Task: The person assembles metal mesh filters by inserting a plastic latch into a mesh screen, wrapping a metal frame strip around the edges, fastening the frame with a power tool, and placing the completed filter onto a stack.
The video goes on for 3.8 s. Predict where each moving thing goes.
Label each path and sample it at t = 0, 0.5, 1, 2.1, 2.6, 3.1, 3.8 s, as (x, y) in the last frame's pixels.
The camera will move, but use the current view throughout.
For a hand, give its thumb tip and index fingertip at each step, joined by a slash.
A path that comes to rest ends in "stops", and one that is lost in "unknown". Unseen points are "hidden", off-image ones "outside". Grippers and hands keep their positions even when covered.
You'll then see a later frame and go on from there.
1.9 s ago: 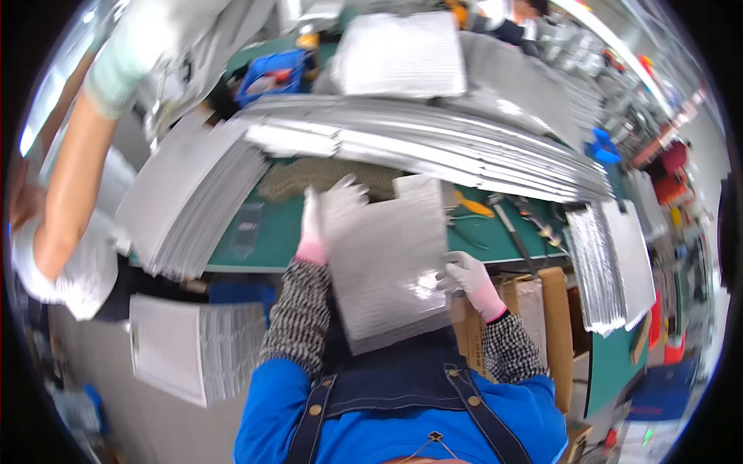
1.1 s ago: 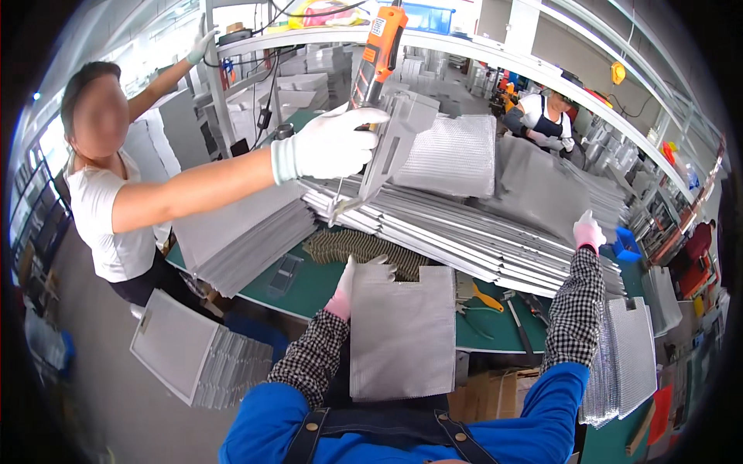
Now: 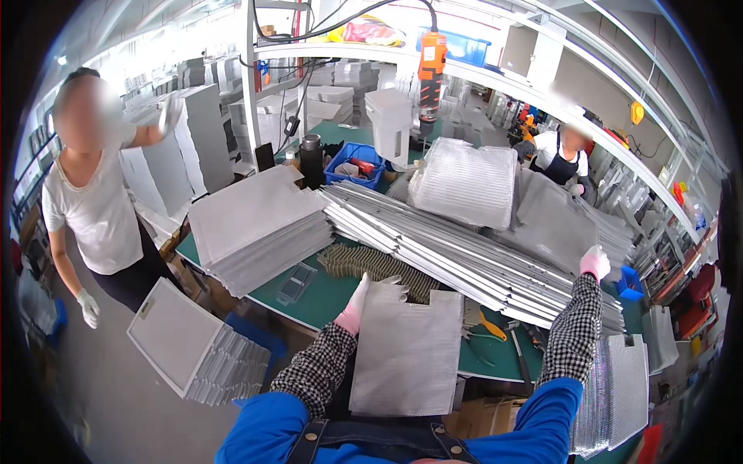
thin fine mesh sheet: (555, 220) (578, 237) (438, 337) hidden hidden hidden hidden
shiny expanded mesh sheet: (627, 389) (627, 389) (627, 389) (627, 389) (632, 385) (650, 353) (420, 363)
left hand: (368, 269)/(402, 277) (365, 274)/(401, 282) (366, 264)/(402, 273) (348, 264)/(384, 265) (367, 266)/(400, 274) (364, 269)/(402, 276) (368, 272)/(404, 281)
right hand: (597, 251)/(597, 255) (617, 244)/(621, 238) (471, 363)/(468, 354) (550, 361)/(560, 351) (611, 389)/(625, 376) (658, 395)/(665, 385) (468, 357)/(465, 346)

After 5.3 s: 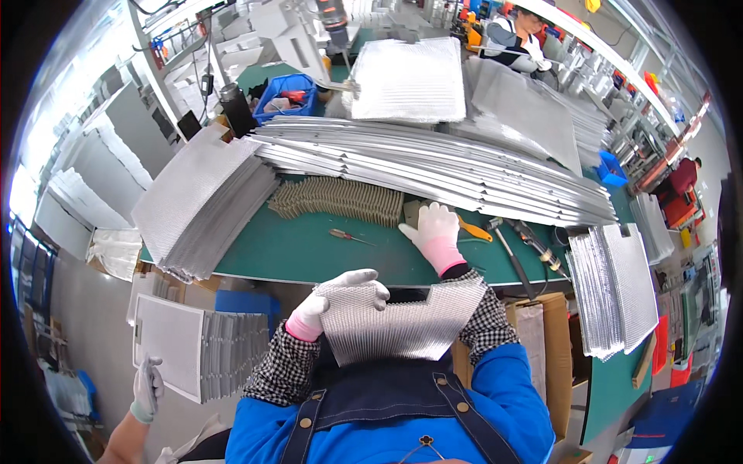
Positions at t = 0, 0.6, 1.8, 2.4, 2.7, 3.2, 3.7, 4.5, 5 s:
notched metal mesh filter screen: (397, 325) (393, 302) (394, 310) (391, 309) (393, 310) (399, 308) (389, 293) (397, 297) (396, 306)
olive plastic latch: hidden (441, 190) (399, 243) (392, 250) (396, 257) (406, 254) (394, 242) (410, 250) (412, 266)
aluminium frame strip: hidden hidden hidden hidden hidden hidden hidden (345, 178) (359, 250)
left hand: (322, 301)/(376, 271) (342, 237)/(376, 227) (378, 263)/(367, 251) (360, 250)/(366, 239) (372, 253)/(376, 238) (378, 265)/(384, 243) (344, 213)/(355, 215) (355, 241)/(363, 237) (353, 263)/(351, 251)
right hand: (406, 225)/(428, 213) (454, 203)/(448, 191) (421, 247)/(421, 247) (425, 255)/(415, 239) (426, 260)/(421, 252) (433, 256)/(422, 242) (485, 174)/(480, 164) (501, 197)/(499, 188) (400, 256)/(397, 246)

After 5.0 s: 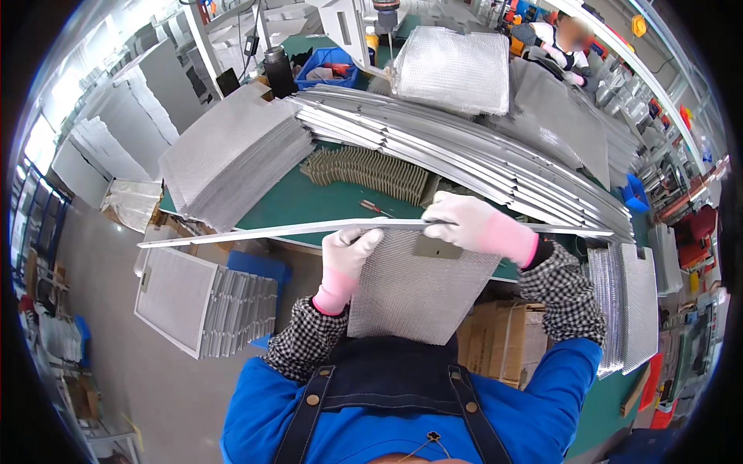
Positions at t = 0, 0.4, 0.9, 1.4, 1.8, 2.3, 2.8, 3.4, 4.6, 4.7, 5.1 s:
notched metal mesh filter screen: (416, 284) (419, 294) (411, 289) (414, 295) (416, 284) (417, 277) (461, 208) (486, 226) (407, 297) (397, 303) (380, 301)
olive plastic latch: (438, 247) (438, 261) (423, 255) (410, 267) (405, 236) (417, 222) (511, 147) (536, 170) (336, 285) (326, 293) (301, 306)
aluminium frame strip: (389, 223) (404, 240) (422, 239) (421, 254) (433, 212) (433, 202) (518, 126) (541, 157) (313, 297) (308, 300) (287, 316)
left hand: (381, 234)/(380, 223) (388, 246)/(388, 221) (353, 247)/(353, 224) (371, 262)/(359, 246) (363, 223)/(350, 216) (361, 206)/(356, 199) (426, 121)/(413, 131) (390, 257)/(391, 259) (383, 244)/(391, 226) (375, 247)/(376, 231) (388, 253)/(384, 244)
right hand: (429, 234)/(427, 225) (436, 261)/(431, 246) (490, 261)/(496, 252) (488, 275)/(489, 264) (488, 234)/(492, 236) (472, 301)/(471, 293) (517, 253)/(511, 237) (540, 267)/(534, 259) (437, 256)/(432, 249) (431, 260)/(425, 251) (420, 261)/(417, 252)

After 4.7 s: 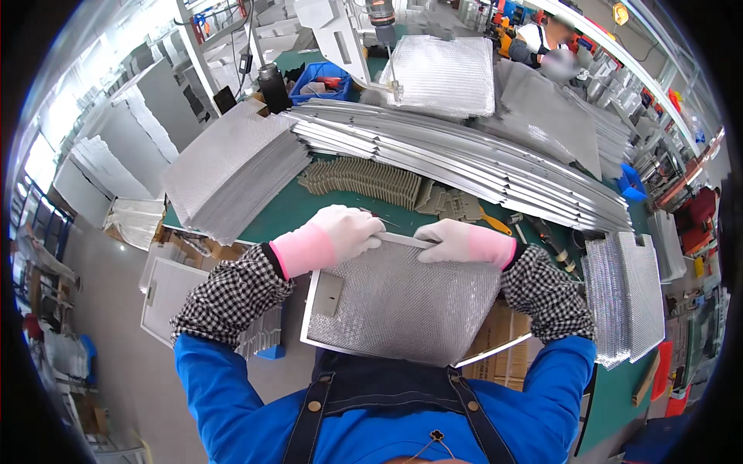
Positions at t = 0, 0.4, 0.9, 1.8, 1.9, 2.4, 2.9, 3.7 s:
notched metal mesh filter screen: (397, 302) (381, 301) (381, 311) (401, 302) (402, 299) (410, 297) (396, 306) (408, 308)
olive plastic latch: (327, 295) (303, 308) (300, 313) hidden hidden hidden hidden hidden
aluminium frame strip: (310, 302) (291, 318) (289, 323) (307, 236) (306, 234) (315, 227) (314, 239) (317, 245)
left hand: (373, 248)/(373, 233) (386, 254)/(382, 245) (373, 267)/(375, 256) (451, 260)/(449, 247) (452, 260)/(449, 247) (470, 268)/(466, 257) (441, 261)/(427, 255) (469, 271)/(465, 261)
right hand: (428, 258)/(422, 250) (417, 260)/(414, 251) (404, 268)/(408, 265) (472, 256)/(474, 257) (472, 251)/(477, 256) (479, 260)/(474, 257) (484, 265)/(491, 265) (476, 273)/(476, 268)

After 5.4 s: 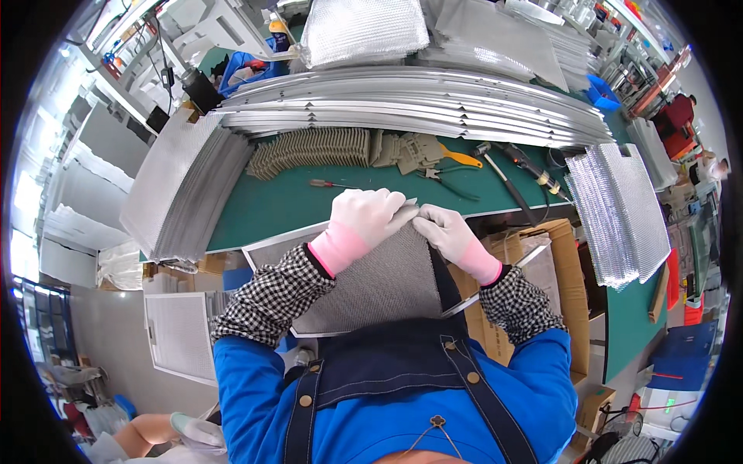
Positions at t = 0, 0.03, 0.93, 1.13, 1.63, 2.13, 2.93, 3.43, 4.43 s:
notched metal mesh filter screen: (369, 278) (369, 278) (364, 282) (364, 283) (329, 264) (383, 163) (369, 248) (398, 249) (400, 260)
olive plastic latch: hidden hidden hidden hidden hidden (385, 225) (396, 305) (403, 304) hidden
aluminium frame strip: (251, 261) (251, 261) (290, 319) (291, 321) (290, 337) (492, 24) (405, 306) (466, 254) (455, 255)
left hand: (409, 210)/(395, 205) (408, 210)/(395, 205) (403, 227)/(411, 215) (404, 239)/(418, 213) (297, 198)/(293, 203) (284, 142)/(297, 147) (362, 192)/(354, 178) (361, 205)/(355, 198) (369, 238)/(372, 210)
right hand: (416, 222)/(424, 231) (415, 222)/(424, 231) (416, 239)/(429, 243) (420, 237)/(434, 243) (414, 286)/(411, 265) (483, 140)/(475, 137) (376, 180)/(379, 171) (400, 195)/(395, 175) (430, 222)/(398, 216)

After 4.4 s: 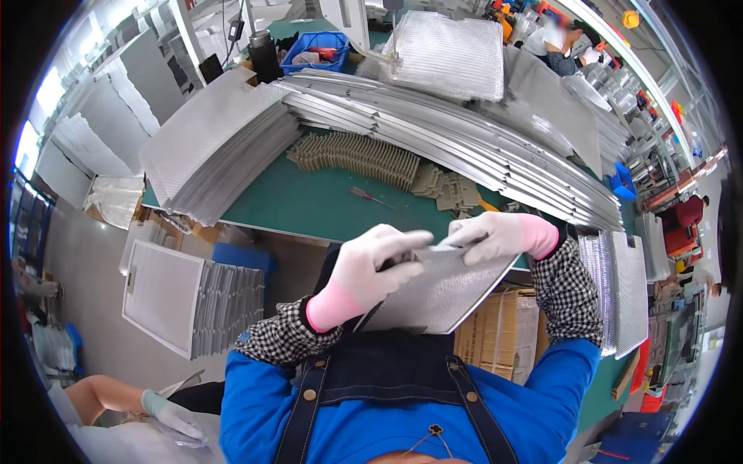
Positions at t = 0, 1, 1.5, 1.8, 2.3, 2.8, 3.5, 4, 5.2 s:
notched metal mesh filter screen: (432, 290) (416, 278) (411, 282) (422, 277) (338, 169) (330, 167) (323, 172) (316, 176) (310, 174)
olive plastic latch: hidden (408, 329) (402, 331) (363, 280) (278, 157) (267, 161) (257, 170) (252, 179) (252, 174)
aluminium frame strip: (482, 297) (470, 309) (461, 316) (461, 317) (269, 153) (255, 157) (243, 166) (239, 175) (237, 168)
small hammer: (522, 234) (522, 234) (522, 234) (522, 234) (517, 218) (474, 168) (489, 156) (448, 137) hidden
left hand: (411, 262)/(423, 238) (367, 212)/(371, 211) (370, 218)/(375, 220) (401, 197)/(410, 200) (437, 182)/(435, 166) (434, 164)/(419, 152) (439, 163)/(422, 154) (433, 163)/(413, 158) (440, 170)/(428, 159)
right hand: (466, 262)/(438, 249) (397, 228)/(405, 212) (393, 240)/(406, 220) (419, 235)/(433, 211) (513, 221)/(514, 220) (470, 179)/(465, 182) (485, 168)/(484, 169) (455, 145)/(461, 140) outside

